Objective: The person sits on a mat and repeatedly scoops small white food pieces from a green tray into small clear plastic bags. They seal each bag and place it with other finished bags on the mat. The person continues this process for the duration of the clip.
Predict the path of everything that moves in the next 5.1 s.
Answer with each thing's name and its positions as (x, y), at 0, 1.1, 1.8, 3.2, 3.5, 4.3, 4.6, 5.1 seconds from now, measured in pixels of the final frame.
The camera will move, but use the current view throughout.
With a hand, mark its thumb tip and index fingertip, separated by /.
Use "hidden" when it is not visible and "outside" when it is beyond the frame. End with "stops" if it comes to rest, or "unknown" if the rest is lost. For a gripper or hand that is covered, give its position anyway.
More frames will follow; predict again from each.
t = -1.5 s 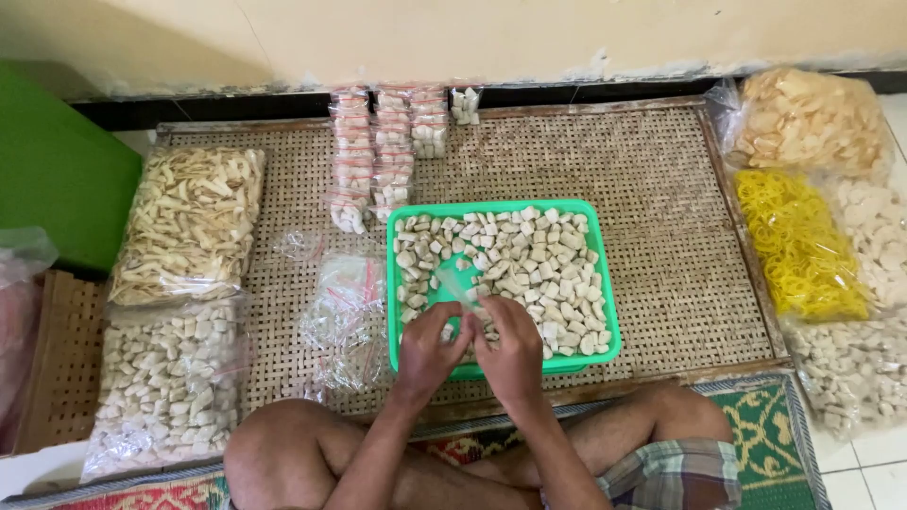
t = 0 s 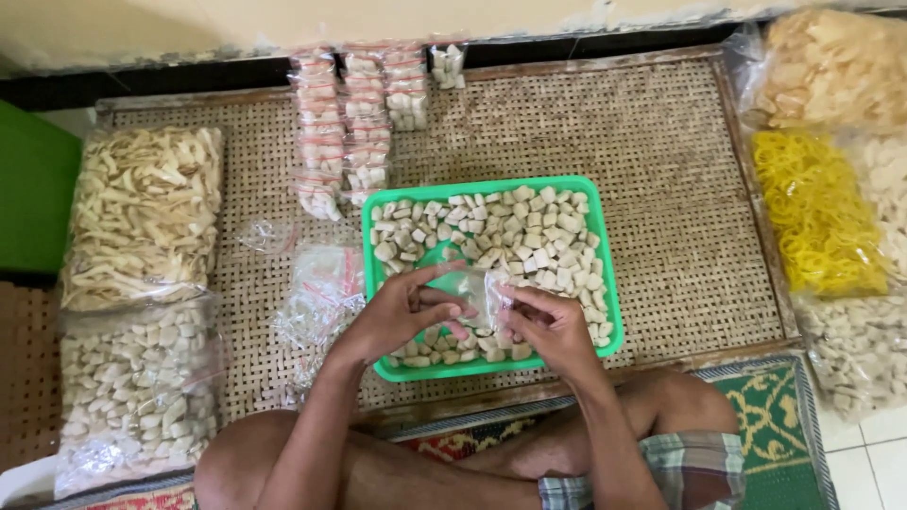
small clear zip bag: (479, 296) (418, 284) (455, 299) (485, 302) (445, 254) (460, 269) (461, 279) (476, 283)
small white food piece: hidden (543, 286) (481, 305) hidden hidden hidden hidden hidden
small white food piece: hidden hidden hidden hidden (554, 255) (505, 269) (482, 281) (489, 285)
left hand: (458, 315)/(469, 262) (441, 280)/(428, 254) (470, 298)/(459, 280) (464, 310)/(476, 299) (425, 265)/(437, 260) (433, 279)/(450, 266) (450, 296)/(469, 276) (454, 297)/(473, 280)
right hand: (502, 318)/(500, 291) (544, 293)/(542, 281) (487, 316)/(488, 305) (507, 334)/(484, 333) (553, 266)/(544, 250) (517, 284)/(513, 270) (494, 290)/(491, 280) (498, 301)/(504, 293)

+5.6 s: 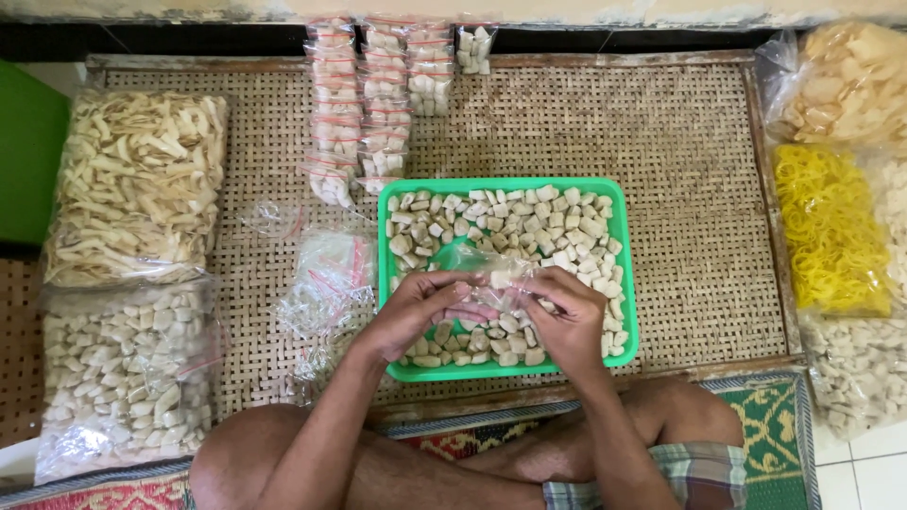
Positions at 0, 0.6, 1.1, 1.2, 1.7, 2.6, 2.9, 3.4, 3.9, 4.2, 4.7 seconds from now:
small clear zip bag: (489, 276) (484, 285) (480, 282) (481, 284) (449, 254) (459, 264) (480, 280) (474, 280) (472, 296) (471, 296) (477, 300)
small white food piece: (500, 279) (463, 276) (459, 271) (458, 273) (422, 263) hidden hidden hidden hidden hidden hidden
small white food piece: hidden hidden hidden hidden (580, 241) (548, 262) (523, 279) (507, 282) (483, 307) (481, 297) (483, 295)
left hand: (466, 289)/(487, 278) (469, 291)/(479, 275) (467, 289)/(478, 274) (461, 280)/(478, 271) (406, 247)/(420, 257) (425, 261)/(434, 248) (446, 273)/(454, 259) (460, 285)/(458, 269) (474, 293)/(479, 272) (483, 312)/(479, 264) (456, 277)/(486, 273)
right hand: (514, 294)/(512, 284) (508, 304)/(482, 300) (505, 303)/(473, 292) (504, 302)/(473, 293) (583, 257)/(579, 240) (551, 276)/(564, 252) (523, 293)/(536, 277) (511, 293)/(522, 282) (497, 314)/(500, 296) (495, 306)/(491, 298) (500, 305)/(500, 300)

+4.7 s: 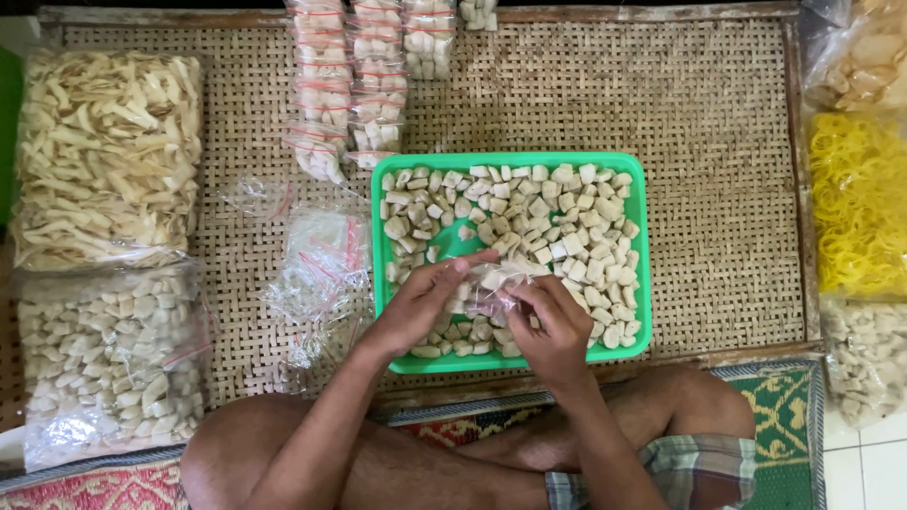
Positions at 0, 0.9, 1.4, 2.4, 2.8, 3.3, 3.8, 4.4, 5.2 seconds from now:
small clear zip bag: (485, 285) (484, 290) (483, 286) (473, 279) (482, 274) (466, 260) (429, 246) (464, 261) (459, 285)
small white food piece: (490, 279) (478, 275) (464, 270) (446, 258) (455, 251) (428, 249) (388, 239) (421, 251) (422, 272)
small white food piece: hidden hidden hidden hidden hidden hidden (469, 300) (519, 269) (476, 297)
left hand: (461, 261)/(494, 255) (483, 293)/(488, 265) (478, 287)/(488, 267) (468, 265)/(479, 229) (460, 263)/(477, 248) (443, 267)/(453, 258) (406, 246)/(418, 245) (439, 266)/(449, 255) (466, 283)/(467, 268)
right hand: (509, 289)/(509, 285) (498, 300)/(492, 310) (503, 298)/(483, 290) (488, 297)/(460, 281) (502, 295)/(487, 280) (537, 277)/(525, 239) (473, 304)/(464, 287) (522, 277)/(527, 263) (483, 323)/(478, 284)

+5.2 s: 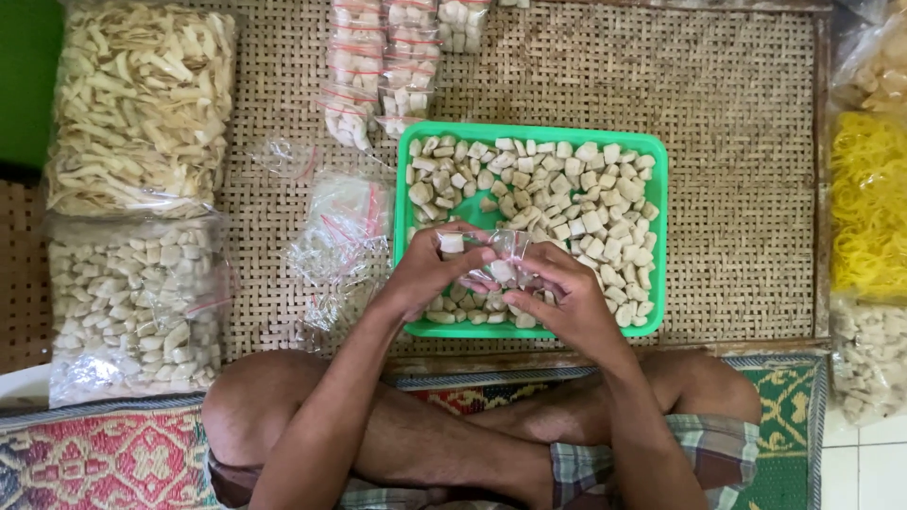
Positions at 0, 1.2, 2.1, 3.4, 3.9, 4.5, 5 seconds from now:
small clear zip bag: (486, 258) (503, 261) (459, 207) (409, 190) (457, 220) (488, 254) (494, 268)
small white food piece: (451, 242) (472, 249) hidden (375, 190) (409, 214) (451, 244) (461, 252)
small white food piece: (502, 271) (493, 280) (446, 228) (409, 213) (446, 237) (480, 274) (480, 285)
left hand: (494, 255)/(494, 242) (492, 266)/(511, 233) (415, 200)/(437, 189) (359, 176)/(394, 165) (413, 196)/(441, 189) (492, 263)/(501, 231) (501, 264)/(508, 245)
right hand: (506, 297)/(505, 258) (506, 291)/(501, 280) (503, 254)/(497, 236) (460, 256)/(450, 241) (502, 256)/(505, 236) (531, 257)/(532, 241) (529, 281)/(507, 275)

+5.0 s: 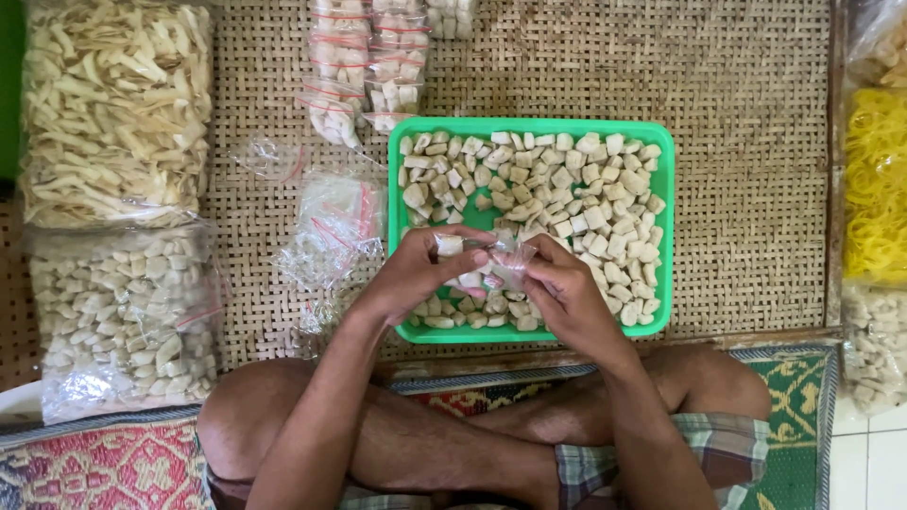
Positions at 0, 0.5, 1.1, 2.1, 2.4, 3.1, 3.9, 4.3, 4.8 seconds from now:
small clear zip bag: (483, 261) (489, 266) (451, 221) (453, 229) (465, 237) (477, 256) stops
small white food piece: (448, 245) (458, 254) hidden (413, 213) (426, 222) (446, 245) (448, 245) (445, 247) (440, 245)
small white food piece: (469, 279) (479, 283) (438, 242) hidden hidden hidden hidden hidden hidden
small white food piece: hidden hidden hidden (467, 283) (545, 240) (490, 249) stops
left hand: (489, 257)/(497, 236) (484, 264)/(504, 239) (441, 217)/(456, 204) (440, 221)/(444, 202) (456, 232)/(459, 214) (491, 259)/(490, 226) (484, 260)/(487, 233) (483, 260)/(488, 236) (487, 274)/(481, 235)
right hand: (520, 273)/(496, 267) (530, 272)/(496, 262) (533, 255)/(518, 231) (473, 291)/(468, 277) (550, 251)/(562, 230) (505, 255)/(509, 251) (508, 254)/(506, 249) (507, 250)/(506, 249) (509, 263)/(507, 251)

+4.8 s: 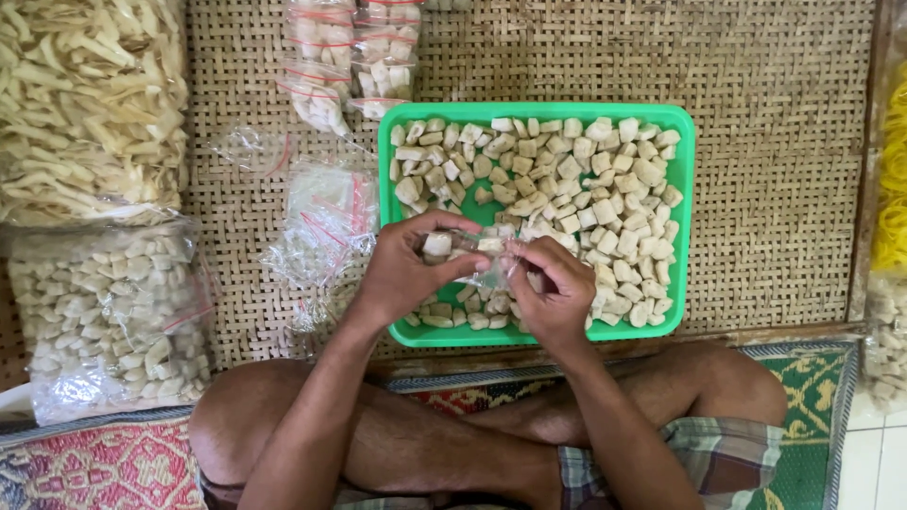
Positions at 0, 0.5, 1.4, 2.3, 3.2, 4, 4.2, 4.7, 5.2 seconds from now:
small clear zip bag: (473, 255) (470, 259) (476, 262) (457, 240) (469, 265) (469, 277) (470, 272) (461, 253) (447, 244)
small white food piece: (490, 245) (467, 245) (467, 246) (439, 227) hidden hidden hidden hidden hidden
small white food piece: hidden hidden hidden hidden (503, 255) (480, 257) (481, 255) (457, 233) (434, 227)
left hand: (486, 276)/(480, 233) (483, 269)/(479, 217) (479, 259)/(483, 216) (447, 239)/(455, 200) (479, 271)/(483, 227) (475, 258)/(493, 244) (486, 283)/(497, 241) (472, 258)/(475, 236) (450, 244)/(449, 226)
right hand: (511, 260)/(508, 249) (497, 264)/(487, 248) (514, 264)/(497, 260) (435, 288)/(424, 268) (512, 263)/(519, 250) (502, 266)/(493, 251) (508, 262)/(503, 251) (521, 258)/(517, 245) (425, 319)/(427, 302)

